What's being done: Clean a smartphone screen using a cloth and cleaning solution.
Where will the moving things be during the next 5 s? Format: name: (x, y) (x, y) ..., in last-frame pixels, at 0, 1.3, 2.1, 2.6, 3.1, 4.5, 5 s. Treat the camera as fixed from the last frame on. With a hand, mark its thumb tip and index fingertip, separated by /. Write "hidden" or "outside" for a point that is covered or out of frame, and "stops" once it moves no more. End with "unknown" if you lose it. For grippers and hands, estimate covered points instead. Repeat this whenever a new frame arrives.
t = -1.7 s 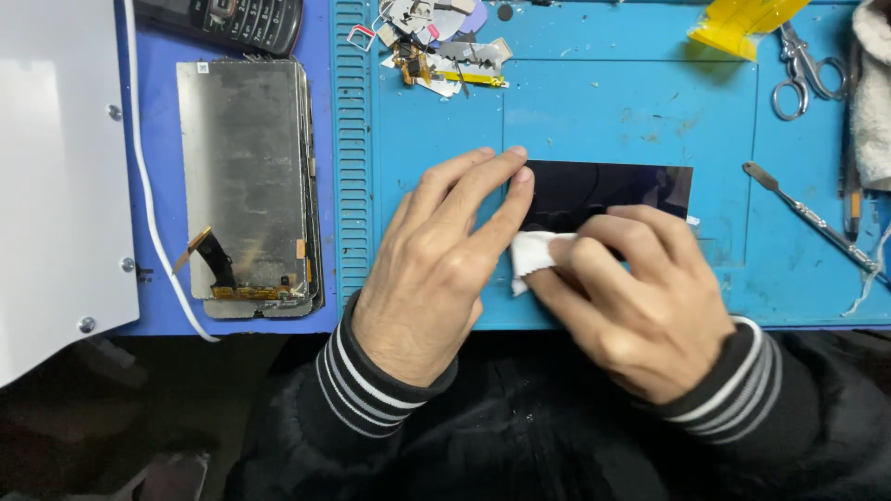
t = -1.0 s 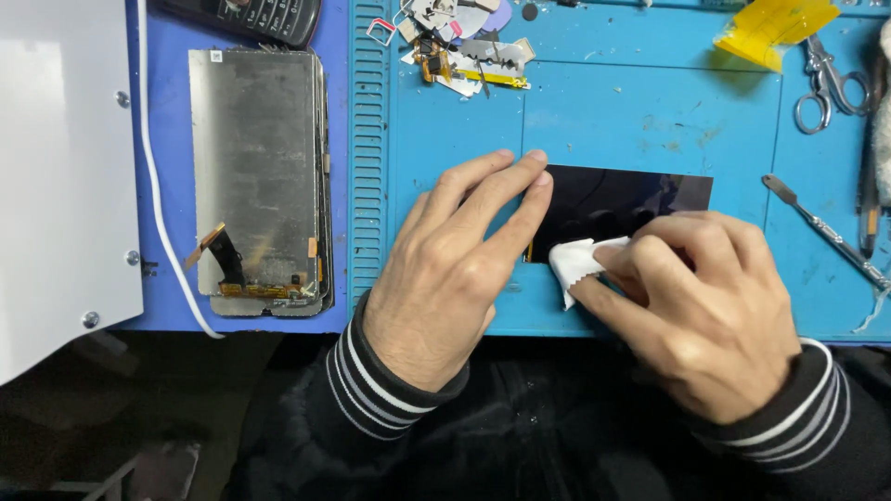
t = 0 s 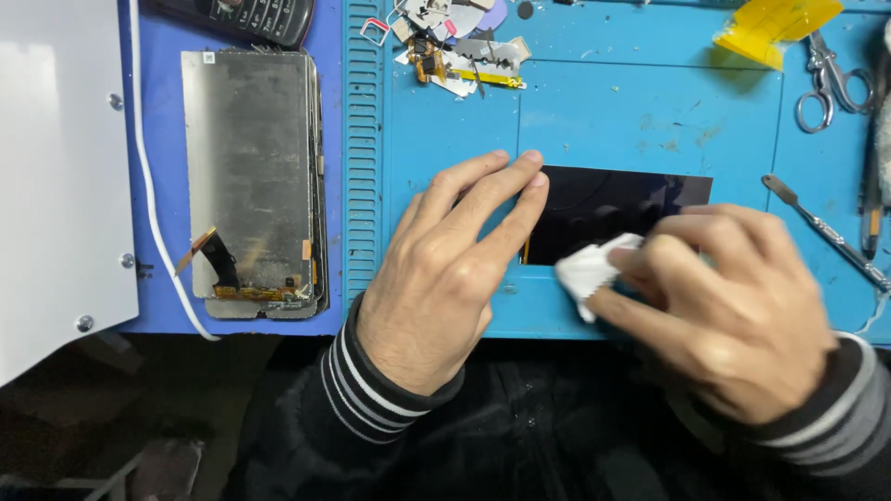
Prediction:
thin phone display panel with black front and silver back: (620, 218) (671, 205) (668, 194) (646, 202) (653, 214) (678, 192) (651, 178)
small white cleaning cloth: (590, 270) (778, 204) (757, 177) (752, 173) (756, 186) (824, 164) (696, 160)
left hand: (498, 244)/(543, 182) (606, 222)/(583, 194) (597, 221)/(578, 89) (598, 218)/(587, 207) (592, 232)/(636, 122) (595, 218)/(620, 183) (584, 205)/(611, 171)
right hand: (625, 306)/(591, 273) (784, 251)/(778, 226) (765, 213)/(761, 183) (753, 255)/(749, 188) (763, 262)/(766, 196) (819, 212)/(831, 161) (691, 232)/(697, 193)

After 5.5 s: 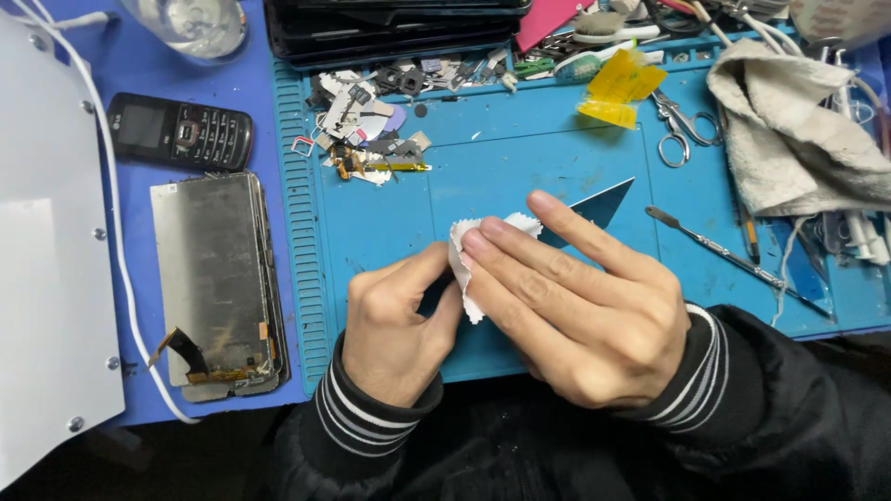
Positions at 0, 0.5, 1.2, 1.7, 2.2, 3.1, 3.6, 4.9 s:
thin phone display panel with black front and silver back: (564, 225) (546, 245) (553, 290) (507, 304) (514, 291) (500, 249) (461, 252) (493, 268)
small white cleaning cloth: (471, 255) (669, 198) (607, 236) (545, 256) (551, 241) (621, 232) (643, 224) (552, 246)
left hand: (462, 283)/(466, 256) (492, 284)/(489, 253) (540, 360)/(572, 257) (483, 367)/(562, 241) (496, 352)/(557, 257) (528, 273)/(528, 208) (441, 233)/(446, 197) (460, 300)/(450, 277)
right hand: (476, 294)/(461, 253) (704, 212)/(724, 194) (641, 272)/(624, 242) (553, 302)/(543, 265) (581, 267)/(561, 229) (650, 213)/(635, 190) (645, 224)/(656, 210) (560, 247)/(556, 243)

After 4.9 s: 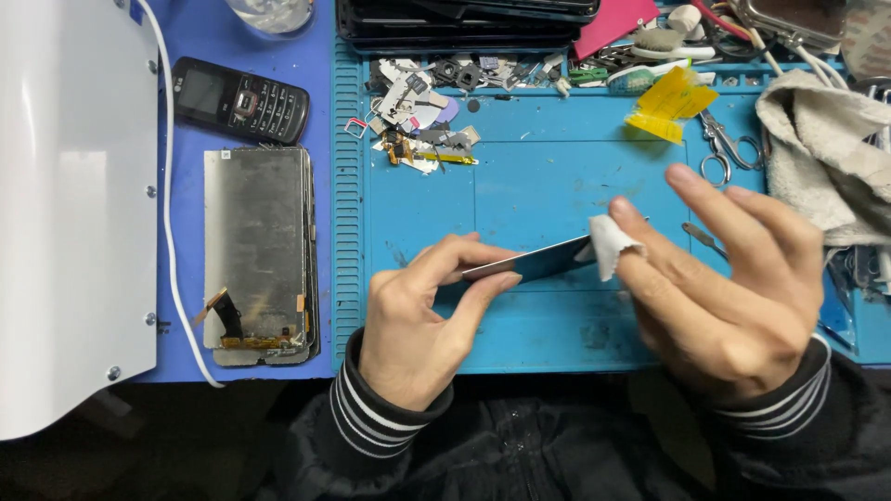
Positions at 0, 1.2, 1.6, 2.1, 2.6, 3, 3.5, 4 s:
thin phone display panel with black front and silver back: (546, 259) (551, 256) (574, 238) (513, 261) (516, 225) (473, 218) (479, 242) (521, 282)
small white cleaning cloth: (610, 244) (727, 220) (646, 237) (637, 255) (514, 251) (486, 282) (499, 224) (529, 204)
left hand: (507, 287)/(502, 263) (511, 285)/(503, 259) (547, 296)/(541, 253) (415, 194)/(542, 164) (461, 201)/(563, 143) (403, 185)/(502, 122) (402, 219)/(551, 186) (458, 249)/(522, 203)
right hand: (617, 245)/(614, 241) (753, 246)/(738, 214) (674, 254)/(675, 228) (651, 300)/(654, 275) (511, 473)/(497, 289) outside/(472, 323) (482, 454)/(485, 253) (518, 442)/(494, 246)

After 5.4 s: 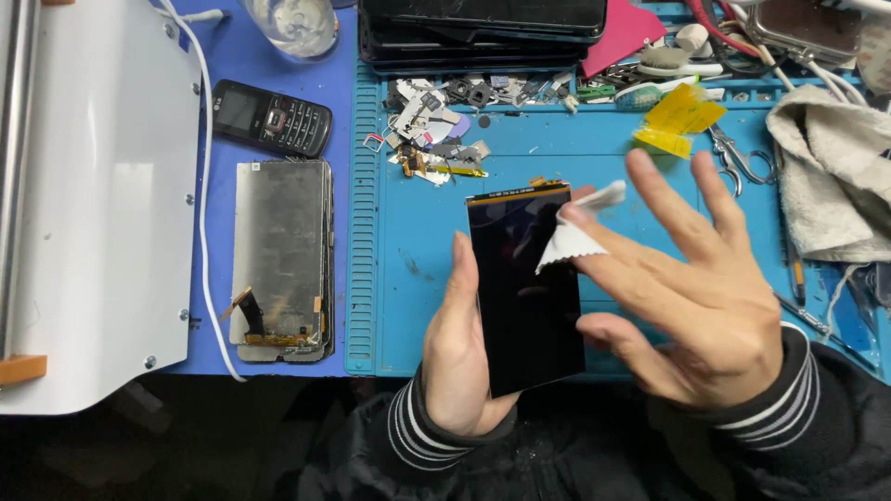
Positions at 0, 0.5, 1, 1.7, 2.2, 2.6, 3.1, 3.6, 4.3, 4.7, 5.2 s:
thin phone display panel with black front and silver back: (528, 289) (539, 300) (547, 313) (549, 314) (549, 314) (536, 297) (542, 307) (536, 316) (532, 275) (581, 267) (580, 302)
small white cleaning cloth: (575, 231) (577, 221) (547, 228) (568, 226) (555, 245) (534, 286) (530, 231) (600, 241) (666, 305) (664, 281) (662, 255)
left hand: (460, 245)/(543, 208) (469, 260)/(538, 228) (482, 263)/(549, 223) (488, 250)/(594, 247) (492, 245)/(600, 230) (475, 242)/(549, 218) (481, 247)/(569, 218) (474, 265)/(584, 267) (508, 259)/(552, 208) (608, 305)/(538, 189) (553, 302)/(570, 250)
right hand: (574, 315)/(571, 246) (575, 359)/(558, 244) (566, 375)/(533, 256) (604, 375)/(557, 253) (579, 407)/(544, 272) (568, 450)/(524, 315) (557, 408)/(516, 268) (632, 359)/(612, 242) (713, 333)/(695, 308) (639, 279)/(636, 266) (647, 256)/(639, 239)

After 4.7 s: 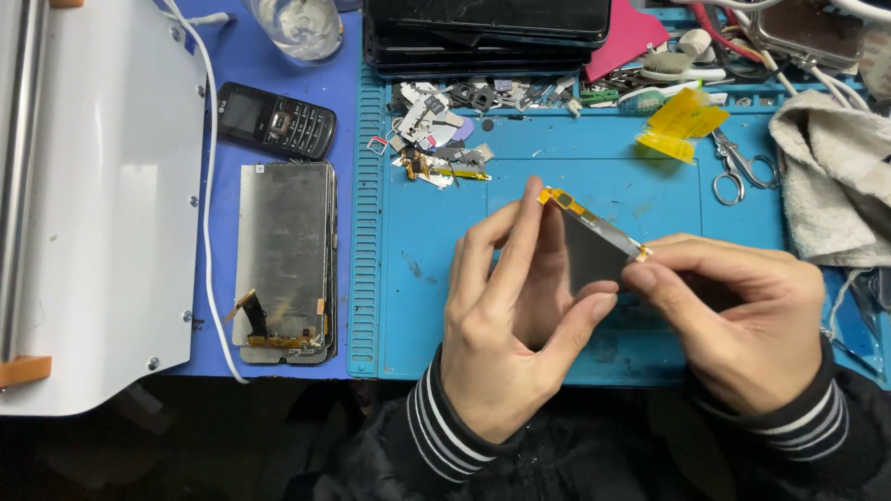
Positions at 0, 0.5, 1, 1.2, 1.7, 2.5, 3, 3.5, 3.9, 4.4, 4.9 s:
thin phone display panel with black front and silver back: (582, 264) (581, 299) (523, 291) (522, 282) (525, 294) (464, 251) (494, 259) (506, 278) (499, 277) (480, 253) (471, 256)
small white cleaning cloth: (665, 279) (664, 253) (662, 229) (575, 270) (505, 256) (577, 343) (500, 271) (485, 255) (518, 213) (481, 308) (480, 311)
left hand: (608, 302)/(539, 185) (553, 299)/(571, 247) (506, 248)/(532, 166) (438, 222)/(549, 183) (458, 237)/(565, 194) (375, 216)/(477, 150) (416, 227)/(526, 164) (433, 240)/(546, 184) (421, 244)/(490, 187) (387, 232)/(497, 158) (377, 231)/(488, 156)
right hand: (640, 277)/(637, 264) (648, 254)/(640, 237) (696, 236)/(728, 210) (594, 329)/(595, 300) (521, 462)/(500, 291) (621, 384)/(609, 358) (525, 463)/(489, 302) (532, 468)/(474, 271) (536, 391)/(503, 220) outside/(484, 321) (517, 476)/(498, 322)

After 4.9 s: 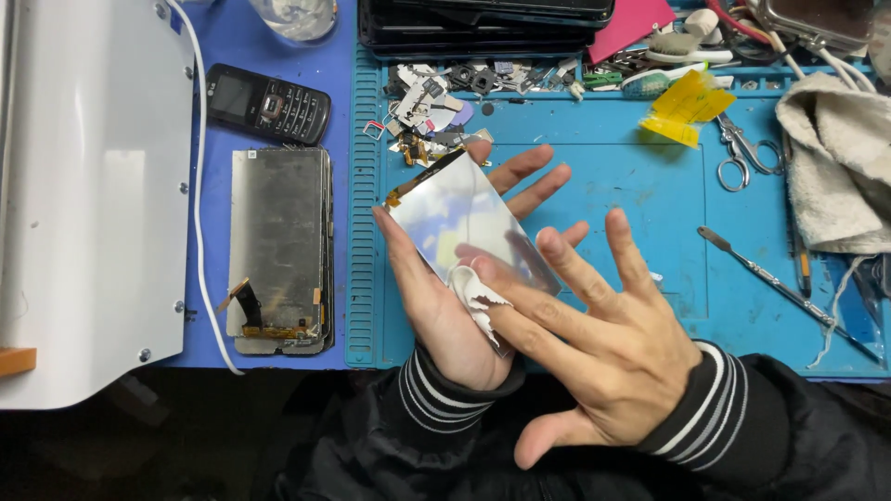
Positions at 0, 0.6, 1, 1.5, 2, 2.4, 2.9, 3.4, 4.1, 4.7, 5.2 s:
thin phone display panel with black front and silver back: (468, 239) (470, 250) (446, 237) (454, 240) (424, 241) (446, 255) (423, 244) (439, 242) (447, 239) (436, 236) (449, 231)
small white cleaning cloth: (476, 296) (501, 266) (649, 250) (528, 290) (513, 287) (511, 238) (517, 262) (605, 320) hidden hidden hidden
left hand: (369, 213)/(485, 134) (375, 211)/(491, 132) (342, 206)/(458, 125) (351, 217)/(461, 132) (322, 231)/(428, 134) (360, 247)/(460, 151) (326, 232)/(429, 141) (347, 215)/(444, 141) (341, 212)/(456, 134) (318, 214)/(445, 146) (335, 186)/(462, 126)
right hand: (514, 464)/(495, 307) (530, 437)/(515, 263) (657, 344)/(659, 273) (524, 413)/(518, 316) (569, 494)/(505, 303) (548, 443)/(499, 248) (553, 486)/(516, 300) (655, 401)/(651, 317) outside (545, 281)/(552, 258) (634, 211)/(627, 208)

